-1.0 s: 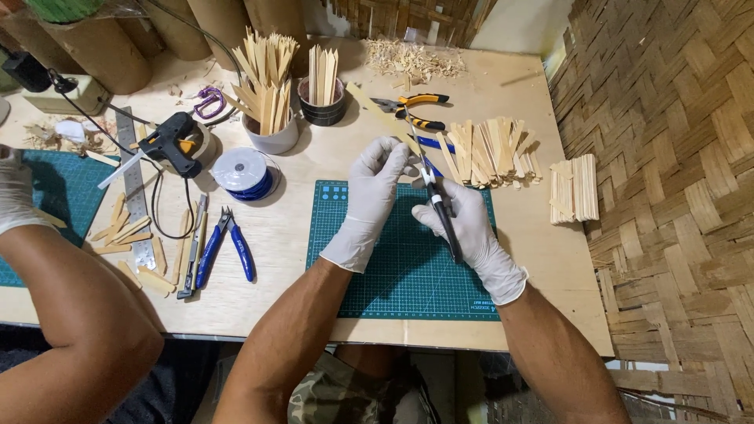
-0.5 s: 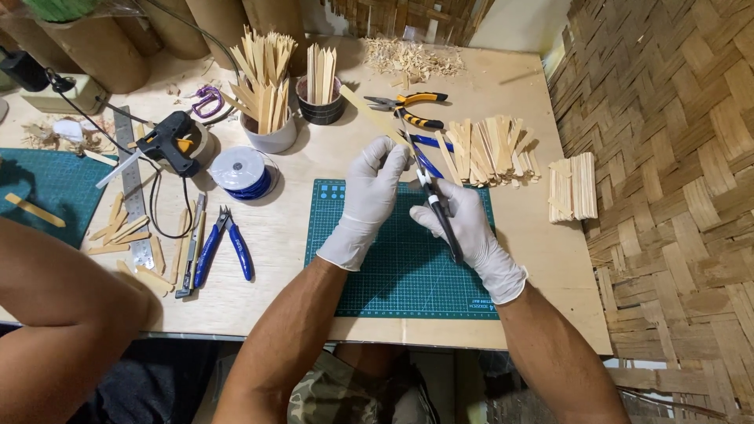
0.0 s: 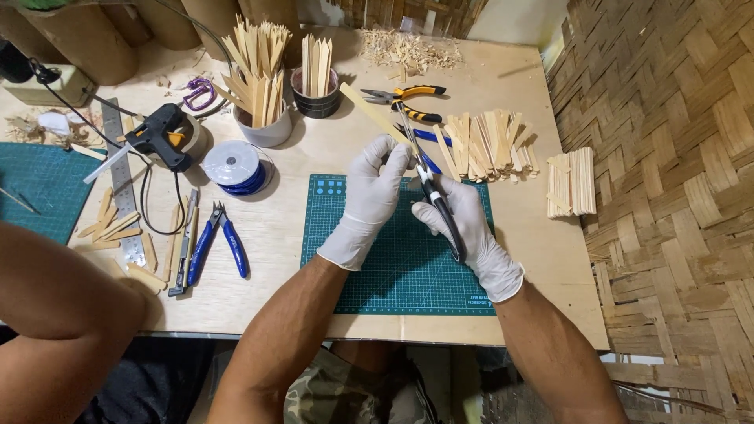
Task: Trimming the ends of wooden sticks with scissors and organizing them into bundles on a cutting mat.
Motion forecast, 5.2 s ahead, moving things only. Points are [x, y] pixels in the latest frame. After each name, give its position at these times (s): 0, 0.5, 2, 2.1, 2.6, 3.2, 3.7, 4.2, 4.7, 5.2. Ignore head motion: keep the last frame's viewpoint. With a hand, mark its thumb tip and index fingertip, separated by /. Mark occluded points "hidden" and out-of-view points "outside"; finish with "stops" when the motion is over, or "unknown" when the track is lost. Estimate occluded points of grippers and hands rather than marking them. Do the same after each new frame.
black-and-white handled scissors: [429, 185] [428, 185] [483, 152] [479, 154] [477, 152] [488, 150] [469, 150] [422, 177] stops
flat wooden craft stick: [376, 115] [374, 118] [420, 120] [429, 123] [451, 129] [462, 120] [441, 109] [411, 84] [421, 90] [420, 90]
left hand: [411, 145]/[412, 162] [413, 145]/[415, 164] [430, 168]/[429, 173] [433, 172]/[432, 174] [442, 176]/[444, 169] [441, 170]/[439, 158] [424, 158]/[427, 159] [401, 138]/[403, 142] [407, 141]/[406, 148] [407, 142]/[407, 149]
right hand: [409, 206]/[414, 198] [408, 207]/[411, 195] [445, 170]/[465, 139] [438, 169]/[459, 140] [447, 172]/[461, 143] [449, 169]/[469, 145] [437, 169]/[444, 149] [404, 203]/[410, 197] stops

